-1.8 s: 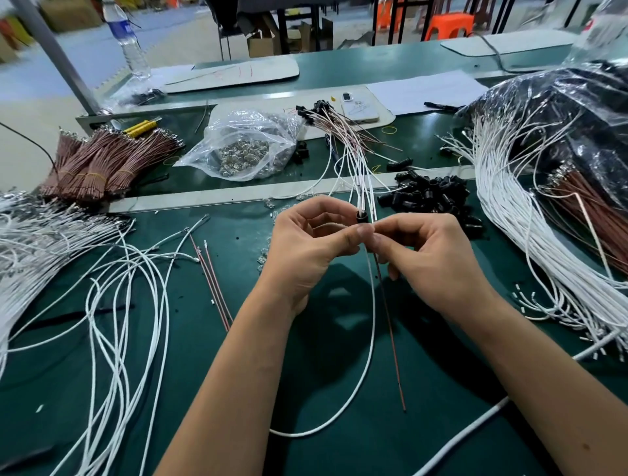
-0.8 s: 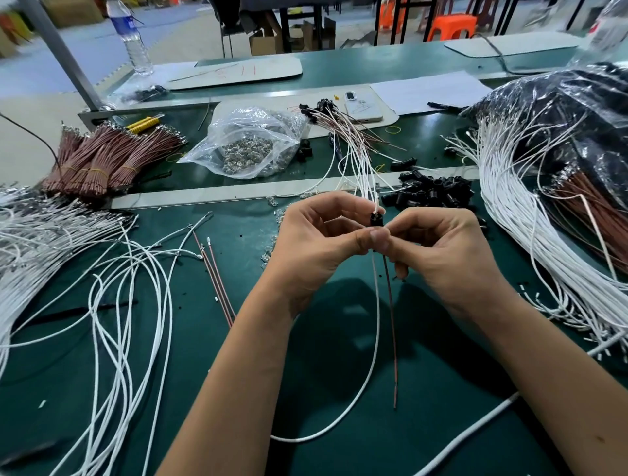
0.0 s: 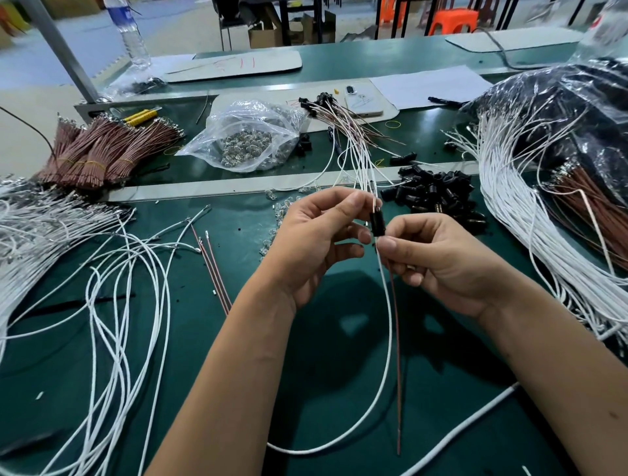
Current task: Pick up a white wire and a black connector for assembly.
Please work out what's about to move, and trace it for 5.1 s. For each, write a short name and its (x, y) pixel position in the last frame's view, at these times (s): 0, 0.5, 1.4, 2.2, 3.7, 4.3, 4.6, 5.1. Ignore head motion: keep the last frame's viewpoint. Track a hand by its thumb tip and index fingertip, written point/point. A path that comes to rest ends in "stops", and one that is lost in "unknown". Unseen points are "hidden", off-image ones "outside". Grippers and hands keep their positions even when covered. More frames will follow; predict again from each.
black connector: (378, 223) (381, 218) (385, 226) (379, 215) (376, 215) (366, 216) (373, 217) (385, 218)
white wire: (366, 413) (365, 411) (356, 404) (361, 393) (352, 397) (363, 402) stops
left hand: (363, 198)/(377, 208) (383, 238)/(385, 211) (386, 247)/(379, 208) (370, 245)/(368, 199) (383, 235)/(376, 218) (363, 207)/(368, 213) (386, 220)/(381, 222) (390, 256)/(368, 240)
right hand: (381, 246)/(387, 251) (388, 243)/(394, 245) (388, 251)/(395, 242) (382, 246)/(388, 245) (372, 253)/(380, 252) (368, 247)/(378, 255) (376, 234)/(374, 228) (383, 223)/(383, 223)

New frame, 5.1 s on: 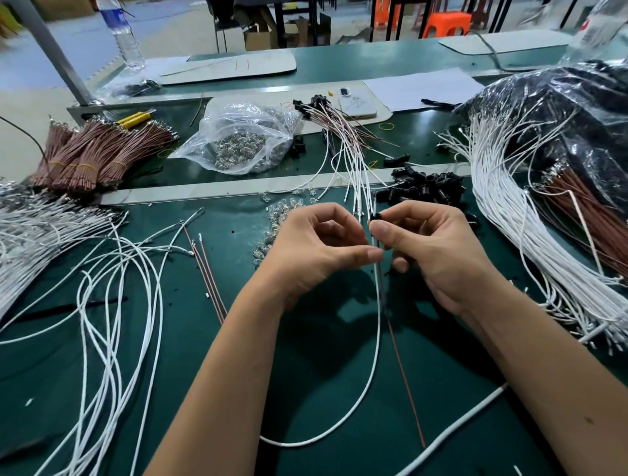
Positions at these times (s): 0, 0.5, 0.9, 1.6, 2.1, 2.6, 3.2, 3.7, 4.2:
black connector: (377, 220) (376, 215) (377, 213) (375, 217) (377, 215) (374, 221) (373, 223) (377, 220) (386, 205)
white wire: (355, 405) (353, 403) (351, 400) (351, 383) (357, 370) (358, 369) (359, 358) (366, 360) (342, 371)
brown wire: (394, 342) (388, 329) (385, 324) (385, 319) (388, 315) (388, 319) (386, 315) (387, 313) (350, 321)
left hand: (382, 257)/(361, 241) (380, 253)/(367, 247) (373, 252)/(365, 245) (367, 242)/(360, 237) (361, 242)/(362, 236) (370, 234)/(364, 223) (358, 228)/(366, 223) (361, 232)/(367, 231) (369, 221)/(368, 230)
right hand: (374, 225)/(375, 225) (379, 223)/(378, 219) (376, 225)/(379, 212) (367, 233)/(376, 215) (367, 231)/(376, 214) (364, 236)/(375, 215) (360, 236)/(363, 212) (365, 230)/(370, 210) (394, 205)/(380, 209)

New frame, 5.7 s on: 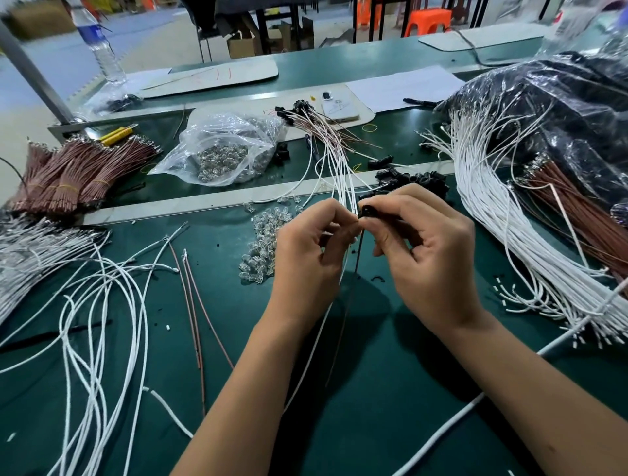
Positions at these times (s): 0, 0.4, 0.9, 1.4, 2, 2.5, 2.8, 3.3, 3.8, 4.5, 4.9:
black connector: (369, 211) (367, 215) (356, 217) (353, 218) (360, 222) (354, 218) (355, 220) (357, 221) (357, 222) (349, 227) (346, 229)
white wire: (306, 369) (304, 367) (321, 372) (326, 373) (325, 372) (321, 373) (323, 371) (321, 372) (317, 370) (324, 379) (323, 385)
brown wire: (348, 302) (350, 301) (343, 324) (347, 317) (346, 311) (347, 312) (349, 313) (348, 310) (346, 307) (347, 313) (348, 324)
left hand: (355, 222)/(354, 231) (354, 223)/(349, 236) (358, 233)/(353, 209) (357, 236)/(350, 218) (361, 238)/(357, 219) (358, 231)/(350, 215) (361, 236)/(356, 219) (362, 228)/(357, 216) (359, 230)/(352, 217) (344, 218)/(342, 218) (334, 220)/(337, 224)
right hand: (369, 213)/(369, 207) (368, 216)/(366, 210) (359, 234)/(363, 204) (357, 228)/(355, 228) (351, 236)/(354, 240) (347, 235)/(351, 243) (348, 239)/(355, 246) (347, 235)/(349, 241) (351, 236)/(346, 236) (349, 241)/(349, 239) (349, 243)/(349, 247)

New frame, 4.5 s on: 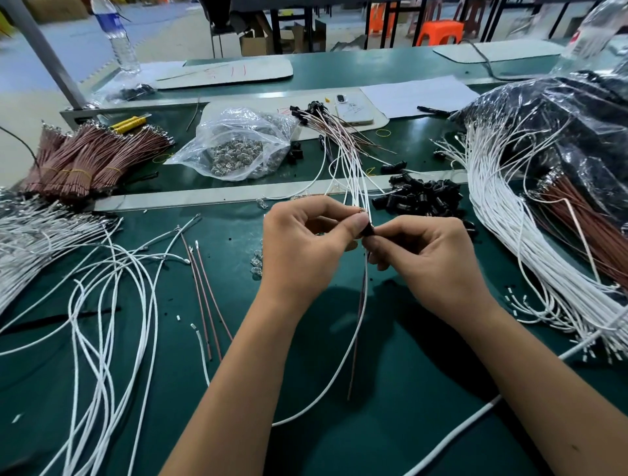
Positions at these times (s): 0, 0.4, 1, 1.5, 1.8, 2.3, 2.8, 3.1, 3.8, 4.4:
white wire: (334, 378) (332, 384) (321, 376) (323, 376) (322, 374) (324, 372) (325, 381) (325, 373) (318, 352) (340, 357)
brown wire: (359, 314) (359, 325) (364, 321) (362, 319) (362, 319) (362, 320) (362, 329) (361, 328) (361, 316) (363, 317)
left hand: (362, 219)/(361, 219) (351, 220)/(354, 224) (368, 226)/(366, 221) (375, 244)/(365, 225) (376, 244)/(367, 224) (369, 240)/(359, 224) (367, 252)/(368, 233) (366, 251)/(361, 235) (360, 240)/(364, 232) (362, 240)/(361, 239)
right hand: (365, 242)/(365, 241) (364, 245)/(364, 248) (367, 243)/(368, 238) (371, 242)/(370, 238) (369, 244)/(370, 242) (361, 249)/(363, 232) (364, 241)/(368, 226) (361, 246)/(365, 230) (362, 245)/(366, 228) (366, 242)/(367, 224)

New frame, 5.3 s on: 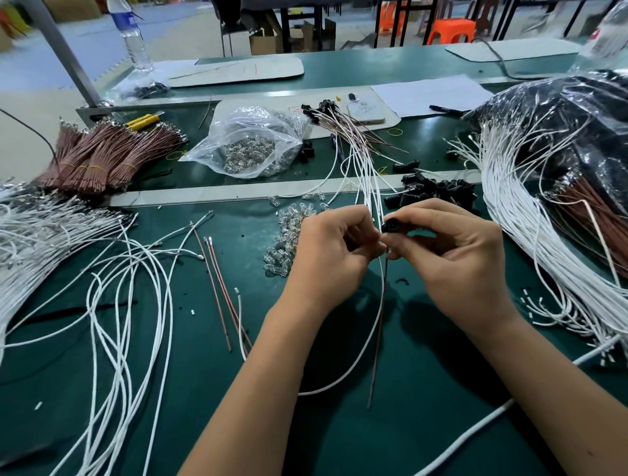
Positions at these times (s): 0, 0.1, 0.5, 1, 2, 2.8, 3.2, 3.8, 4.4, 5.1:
black connector: (392, 226) (396, 221) (375, 202) (291, 181) (369, 228) (374, 231) (377, 240) (380, 238) (381, 244) (380, 246)
white wire: (355, 362) (353, 365) (337, 384) (302, 367) (333, 354) (290, 332) (289, 329) (297, 321) (182, 393) (300, 328)
brown wire: (380, 320) (380, 323) (382, 316) (310, 294) (357, 311) hidden hidden hidden hidden hidden
small clear plastic cap: hidden hidden hidden hidden (384, 222) (384, 231) (386, 239) (387, 238) hidden hidden
left hand: (380, 246)/(368, 249) (380, 248)/(369, 251) (375, 224)/(362, 208) (299, 196)/(300, 180) (373, 243)/(376, 224) (371, 240)/(371, 225) (370, 244)/(374, 230) (369, 241)/(374, 224) (370, 243)/(378, 235) (382, 254)/(384, 241)
right hand: (382, 239)/(387, 221) (384, 236)/(390, 219) (393, 210)/(376, 218) (339, 240)/(349, 229) (389, 222)/(388, 215) (389, 234)/(390, 231) (387, 242)/(390, 240) (387, 242)/(392, 243) (390, 250)/(393, 250) (384, 248)/(390, 249)

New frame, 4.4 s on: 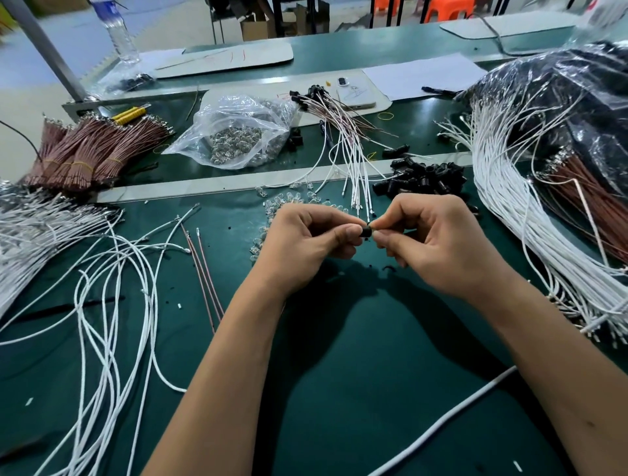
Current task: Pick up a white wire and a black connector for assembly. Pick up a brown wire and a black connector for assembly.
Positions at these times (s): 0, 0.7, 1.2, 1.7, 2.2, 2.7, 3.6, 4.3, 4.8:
black connector: (366, 232) (364, 234) (365, 229) (366, 225) (374, 214) (358, 155) (343, 60) hidden hidden
white wire: (169, 385) (285, 319) (166, 391) (164, 388) (296, 324) (323, 320) (370, 135) hidden hidden
brown wire: hidden hidden hidden hidden hidden (343, 304) (376, 127) hidden hidden
left hand: (355, 231)/(363, 222) (366, 242)/(367, 229) (364, 238)/(364, 223) (364, 236)/(359, 222) (370, 225)/(365, 218) (362, 165)/(351, 170) (369, 155)/(373, 172) (401, 178)/(402, 178) (393, 200)/(381, 184)
right hand: (375, 237)/(378, 237) (370, 236)/(374, 236) (372, 234)/(374, 233) (373, 217)/(375, 228) (381, 202)/(383, 225) (332, 223)/(331, 245) (355, 90)/(357, 96) (401, 106)/(401, 111) (418, 143)/(412, 150)

